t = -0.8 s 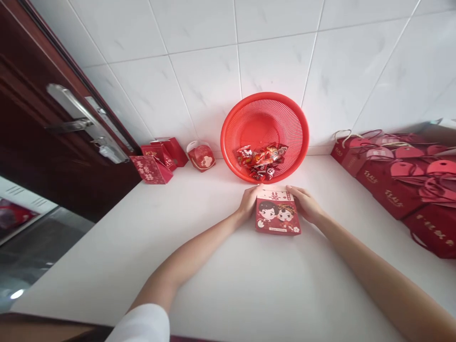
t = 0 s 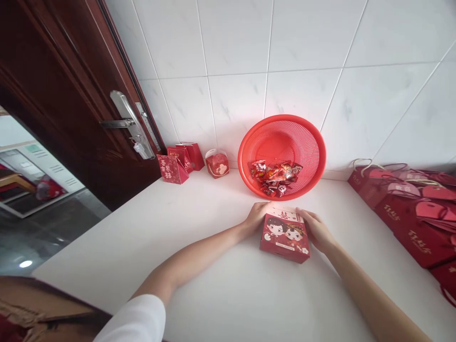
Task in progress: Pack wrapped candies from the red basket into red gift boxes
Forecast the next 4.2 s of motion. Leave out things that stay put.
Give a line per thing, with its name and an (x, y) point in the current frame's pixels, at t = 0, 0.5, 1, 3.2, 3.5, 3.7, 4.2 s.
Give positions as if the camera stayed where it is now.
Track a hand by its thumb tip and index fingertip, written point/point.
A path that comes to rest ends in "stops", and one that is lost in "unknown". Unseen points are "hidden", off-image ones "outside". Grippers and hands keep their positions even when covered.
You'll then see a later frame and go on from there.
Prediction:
red gift box with cartoon couple and cream top: (285, 234) (281, 231) (360, 232) hidden hidden hidden hidden
red floral gift box with gold characters: (172, 169) (172, 169) (172, 169) (176, 170) (173, 168) (172, 167) (227, 204)
left hand: (276, 202)/(278, 212) (277, 199)/(278, 209) (279, 201)/(280, 210) (185, 159)/(182, 155) unknown
right hand: (291, 208)/(287, 213) (292, 207)/(296, 217) (412, 223)/(399, 234) (298, 268)/(296, 276) (302, 265)/(301, 273) (300, 266)/(299, 276) (301, 253)/(296, 254)

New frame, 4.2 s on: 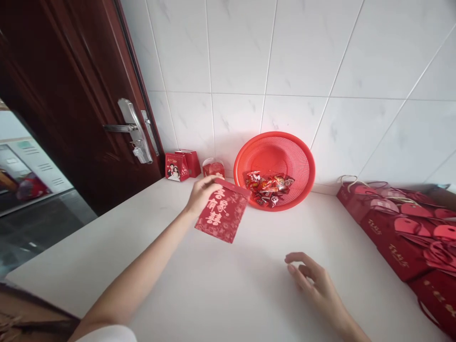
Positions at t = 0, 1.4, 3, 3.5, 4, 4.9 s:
red floral gift box with gold characters: (222, 211) (271, 212) (269, 230) stops
left hand: (222, 185)/(224, 181) (257, 212)/(270, 206) (254, 190)/(262, 196) unknown
right hand: (290, 263)/(287, 264) (283, 192)/(282, 207) (275, 218)/(270, 220) (275, 217)/(273, 223) (280, 214)/(279, 223) (281, 212)/(282, 220)

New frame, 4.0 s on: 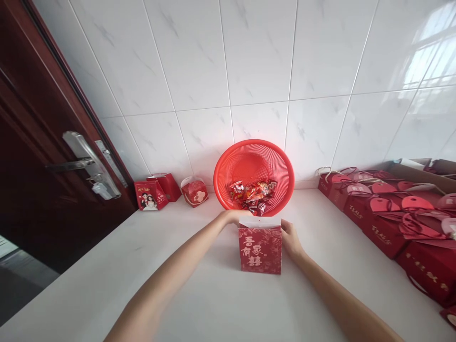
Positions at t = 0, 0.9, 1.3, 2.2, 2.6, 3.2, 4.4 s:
red floral gift box with gold characters: (260, 247) (259, 248) (260, 249) (260, 249) (271, 260) (268, 254) (268, 254)
white and red wrapped candy: hidden (253, 193) (251, 195) (248, 200) (246, 204) stops
left hand: (258, 223)/(255, 220) (250, 199)/(253, 193) (249, 199)/(249, 193) (257, 203)/(263, 203) (273, 240)/(283, 232) (247, 199)/(252, 199) (243, 184)/(246, 179)
right hand: (269, 223)/(270, 232) (269, 221)/(272, 229) (273, 213)/(276, 209) (270, 211)/(269, 215) (279, 208)/(279, 216) (295, 185)/(295, 191) (261, 178)/(261, 189)

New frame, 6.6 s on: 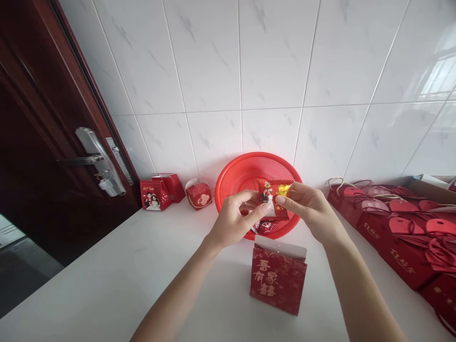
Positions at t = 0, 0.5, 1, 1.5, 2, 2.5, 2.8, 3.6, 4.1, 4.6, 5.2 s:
left hand: (272, 205)/(272, 205) (271, 203)/(272, 203) (271, 201)/(275, 196) (271, 202)/(274, 199) (272, 203)/(274, 202) (270, 201)/(263, 214) (271, 202)/(263, 213) (272, 203)/(267, 214) (271, 202)/(262, 216) (269, 201)/(272, 212) (239, 202)/(240, 195)
right hand: (276, 196)/(272, 195) (277, 197)/(270, 190) (276, 201)/(269, 189) (276, 205)/(269, 188) (277, 203)/(271, 188) (281, 204)/(280, 195) (280, 204)/(284, 197) (280, 200)/(274, 190) (284, 191)/(278, 197) (283, 195)/(272, 186) (284, 190)/(281, 187)

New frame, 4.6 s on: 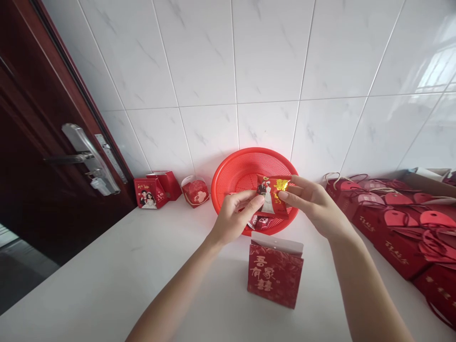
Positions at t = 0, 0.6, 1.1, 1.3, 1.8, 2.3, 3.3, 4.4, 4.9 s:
large red candy packet with bride and groom: (274, 194) (279, 192) (283, 188) (284, 187) (291, 185) (290, 185) stops
small red candy with yellow mark: hidden (236, 202) (241, 197) (247, 191) (263, 192) (267, 209) stops
small orange-red wrapped candy: hidden hidden hidden hidden hidden hidden hidden (249, 200) (269, 186)
left hand: (265, 197)/(269, 208) (236, 199)/(237, 191) (239, 199)/(243, 191) (244, 190)/(249, 185) (252, 190)/(260, 188) (233, 206)/(239, 207) (237, 214)/(239, 214) (245, 198)/(251, 196) (266, 187)/(266, 181)
right hand: (279, 191)/(268, 182) (281, 186)/(278, 183) (284, 184)/(283, 184) (286, 182)/(284, 182) (293, 180)/(289, 178) (293, 181)/(290, 180) (291, 182)/(288, 181) (288, 183)/(286, 187) (284, 179)/(285, 183)

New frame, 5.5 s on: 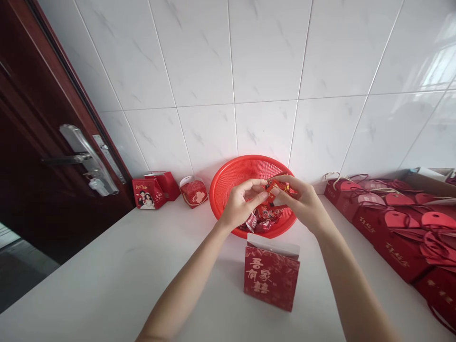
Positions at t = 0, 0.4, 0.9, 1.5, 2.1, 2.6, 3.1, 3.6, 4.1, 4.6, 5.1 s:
red plastic basket: (254, 197) (254, 197) (254, 197) (255, 211) stops
large red candy packet with bride and groom: (281, 190) (284, 187) (283, 188) (283, 188) (283, 188) (281, 190) (279, 192) (279, 191) (278, 193) (279, 194) (271, 202)
small orange-red wrapped candy: (274, 191) (281, 186) (282, 188) (280, 189) (280, 190) (277, 191) (276, 193) (276, 193) (275, 195) (274, 196) hidden
small dark red wrapped candy: hidden hidden (252, 226) (251, 225) (243, 209) (245, 208) (242, 204) (244, 204) (242, 208) (245, 203) (257, 206)
left hand: (268, 192)/(268, 184) (249, 218)/(249, 221) (250, 235)/(253, 224) (243, 238)/(257, 232) (244, 204)/(247, 200) (245, 197)/(247, 196) (246, 196)/(250, 191) (249, 195)/(254, 194) (246, 201)/(255, 199) (247, 197)/(258, 191) (260, 197)/(265, 197)
right hand: (271, 187)/(269, 181) (278, 183)/(277, 182) (278, 184)/(278, 183) (277, 185)/(277, 184) (277, 185)/(277, 185) (274, 187)/(275, 187) (272, 189)/(273, 189) (272, 190)/(272, 188) (270, 192)/(271, 189) (270, 191)/(271, 191) (264, 192)/(261, 193)

